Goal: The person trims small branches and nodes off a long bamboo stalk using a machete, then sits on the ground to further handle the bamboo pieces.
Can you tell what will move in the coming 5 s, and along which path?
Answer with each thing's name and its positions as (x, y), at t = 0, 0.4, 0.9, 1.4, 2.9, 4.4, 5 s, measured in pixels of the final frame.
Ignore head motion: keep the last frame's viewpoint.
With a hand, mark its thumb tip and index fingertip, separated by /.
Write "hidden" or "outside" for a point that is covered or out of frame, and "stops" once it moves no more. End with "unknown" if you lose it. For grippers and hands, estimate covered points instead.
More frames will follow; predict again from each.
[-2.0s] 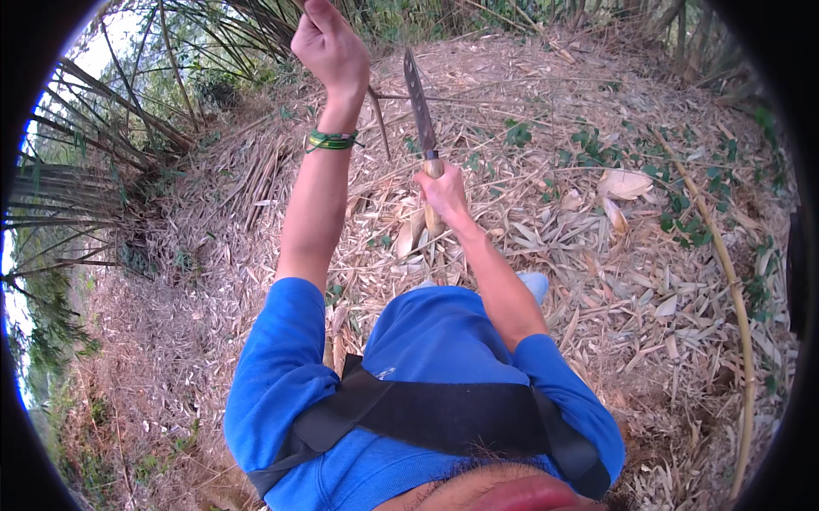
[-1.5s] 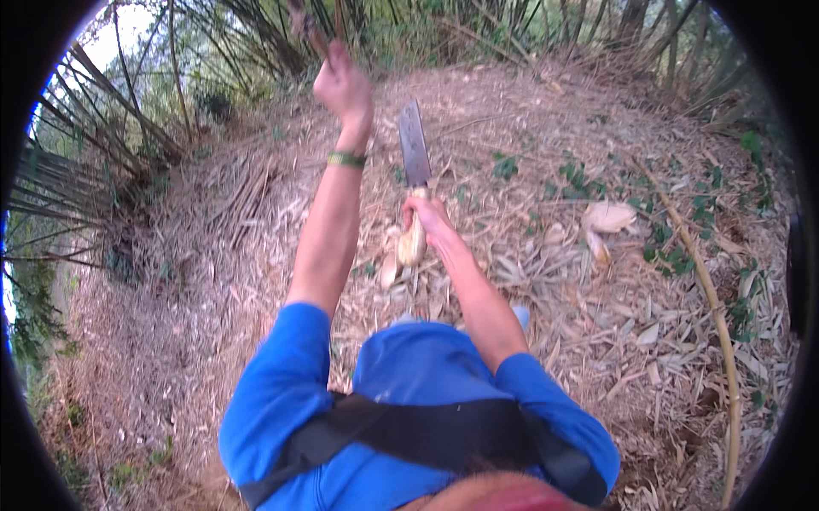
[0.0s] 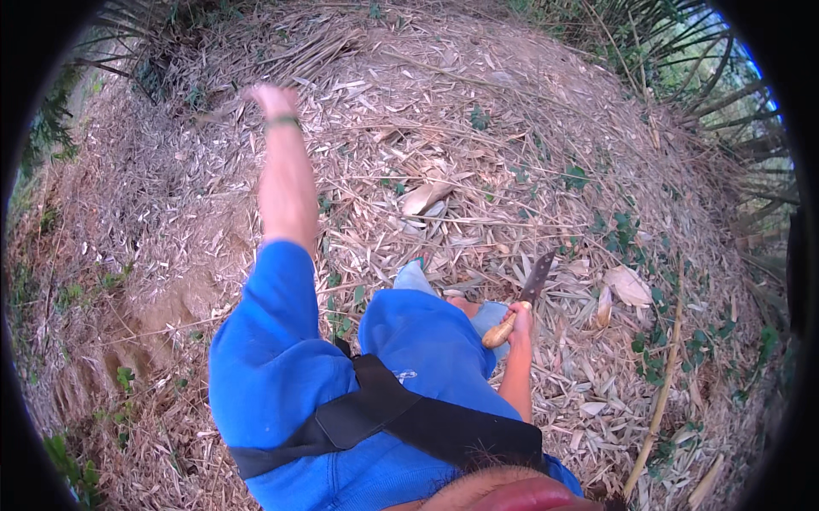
machete with wooden handle: (529, 296) (524, 305) (554, 297) (570, 336) (548, 297) (513, 190) (471, 76)
bunch of thin bamboo branches: hidden hidden (493, 219) (493, 219) (472, 223) hidden hidden
left hand: (251, 93)/(269, 88) (344, 56)/(343, 61) (532, 299)/(525, 315) (519, 304)/(515, 308) (485, 225)/(483, 222) unknown
right hand: (511, 305)/(512, 306) (507, 313)/(508, 317) (530, 311)/(530, 313) (548, 339)/(550, 340) (532, 306)/(533, 306) (476, 217)/(481, 215) (445, 63)/(438, 67)

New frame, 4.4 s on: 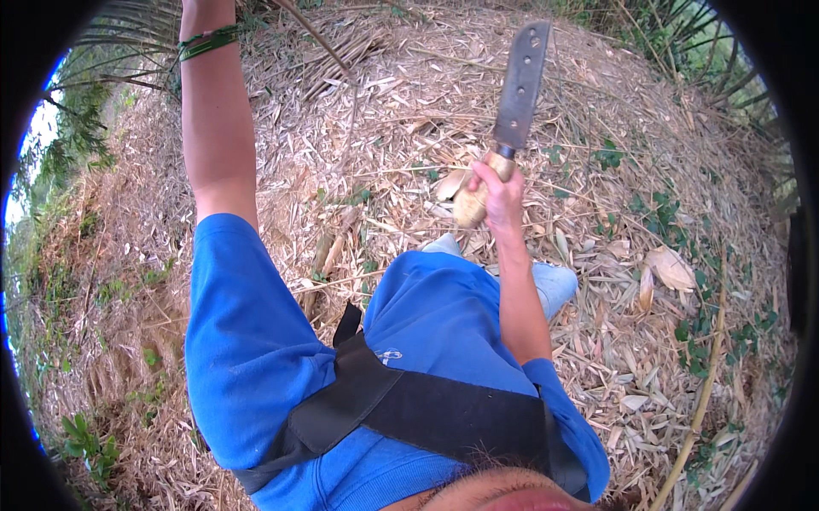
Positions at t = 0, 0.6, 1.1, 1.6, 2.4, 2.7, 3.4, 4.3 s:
machete with wooden handle: (511, 130) (429, 22) outside (487, 24) (541, 80) (529, 195) (587, 235) (695, 181)
bunch of thin bamboo branches: hidden (100, 51) hidden (274, 74) (297, 70) (295, 12) outside outside
right hand: (476, 163)/(482, 161) (400, 15)/(401, 22) outside (493, 11)/(463, 3) (509, 81)/(513, 88) (517, 197)/(517, 211) (563, 243)/(559, 254) (633, 171)/(630, 175)

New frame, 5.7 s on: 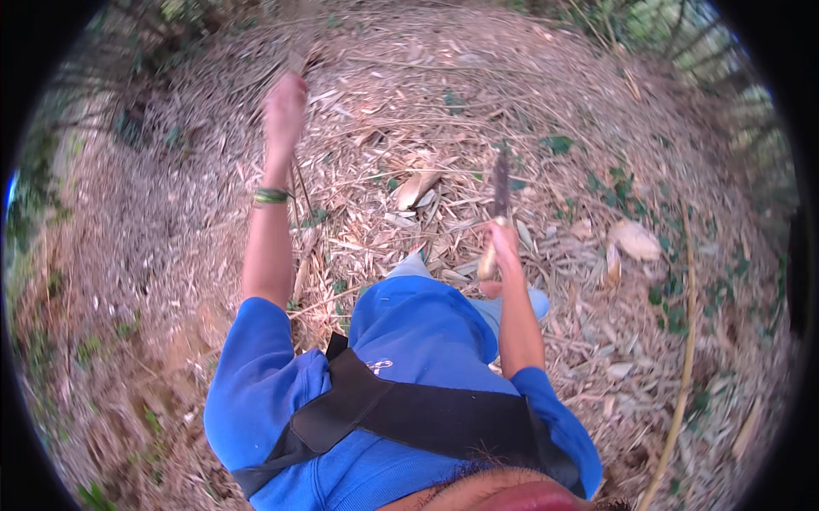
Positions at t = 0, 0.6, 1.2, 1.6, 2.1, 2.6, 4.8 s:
machete with wooden handle: (500, 211) (524, 246) (512, 259) (517, 267) (540, 303) (582, 379) (587, 267)
bunch of thin bamboo branches: (289, 96) (197, 34) hidden hidden hidden hidden hidden
left hand: (290, 87)/(299, 92) (207, 3)/(177, 1) (365, 288)/(359, 287) (372, 234)/(363, 243) (441, 192)/(434, 194) (585, 283)/(586, 275) unknown
right hand: (486, 224)/(487, 227) (512, 264)/(512, 265) (499, 271)/(496, 274) (501, 278)/(500, 280) (518, 309)/(515, 311) (570, 365)/(571, 363) (559, 271)/(559, 273)

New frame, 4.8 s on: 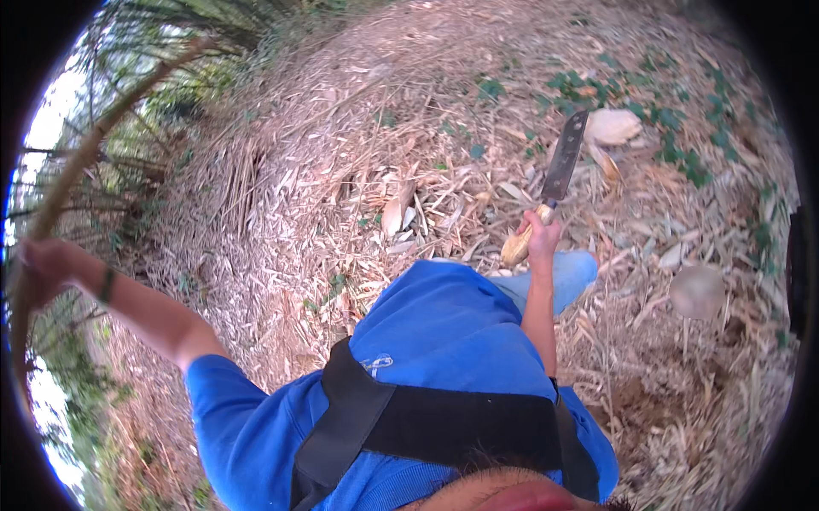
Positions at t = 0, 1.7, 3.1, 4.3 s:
machete with wooden handle: (554, 189) (413, 175) (308, 208) (363, 192)
long thick yellow bamboo stalk: hidden (343, 373) (339, 398) (253, 380)
right hand: (530, 211)/(532, 212) (428, 208)/(429, 203) (313, 230)/(317, 226) (372, 203)/(374, 203)

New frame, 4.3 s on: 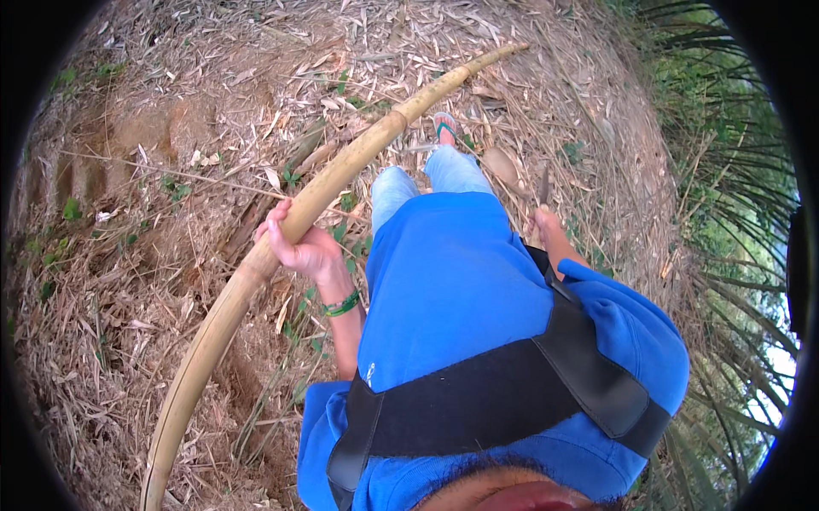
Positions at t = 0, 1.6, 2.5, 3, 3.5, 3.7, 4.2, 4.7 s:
machete with wooden handle: (543, 202) outside outside outside outside outside outside outside
long thick yellow bamboo stalk: (305, 211) outside hidden outside outside outside outside outside
left hand: (268, 236)/(272, 230) outside unknown
right hand: (531, 212)/(531, 216) outside outside outside outside outside outside outside

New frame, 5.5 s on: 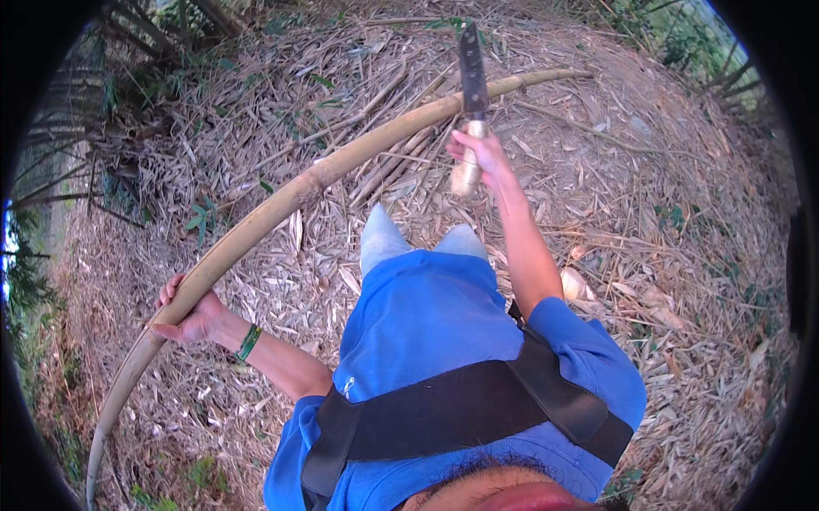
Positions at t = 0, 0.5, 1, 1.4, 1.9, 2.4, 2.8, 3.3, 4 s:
machete with wooden handle: (476, 109) (432, 221) (420, 178) (410, 145) (429, 181) (423, 151) (431, 148) (453, 164) (451, 159)
long thick yellow bamboo stalk: (275, 208) (225, 204) (179, 224) (175, 233) (192, 237) (190, 228) (204, 229) (196, 226) (196, 226)
left hand: (156, 331)/(157, 305) (144, 255)/(155, 257) (147, 243)/(149, 242) (141, 252)/(144, 252) (162, 247)/(160, 253) (151, 248)/(154, 253) (143, 252)/(153, 250) (160, 231)/(152, 240) (148, 231)/(146, 233)
right hand: (455, 134)/(461, 133) (409, 238)/(418, 242) unknown

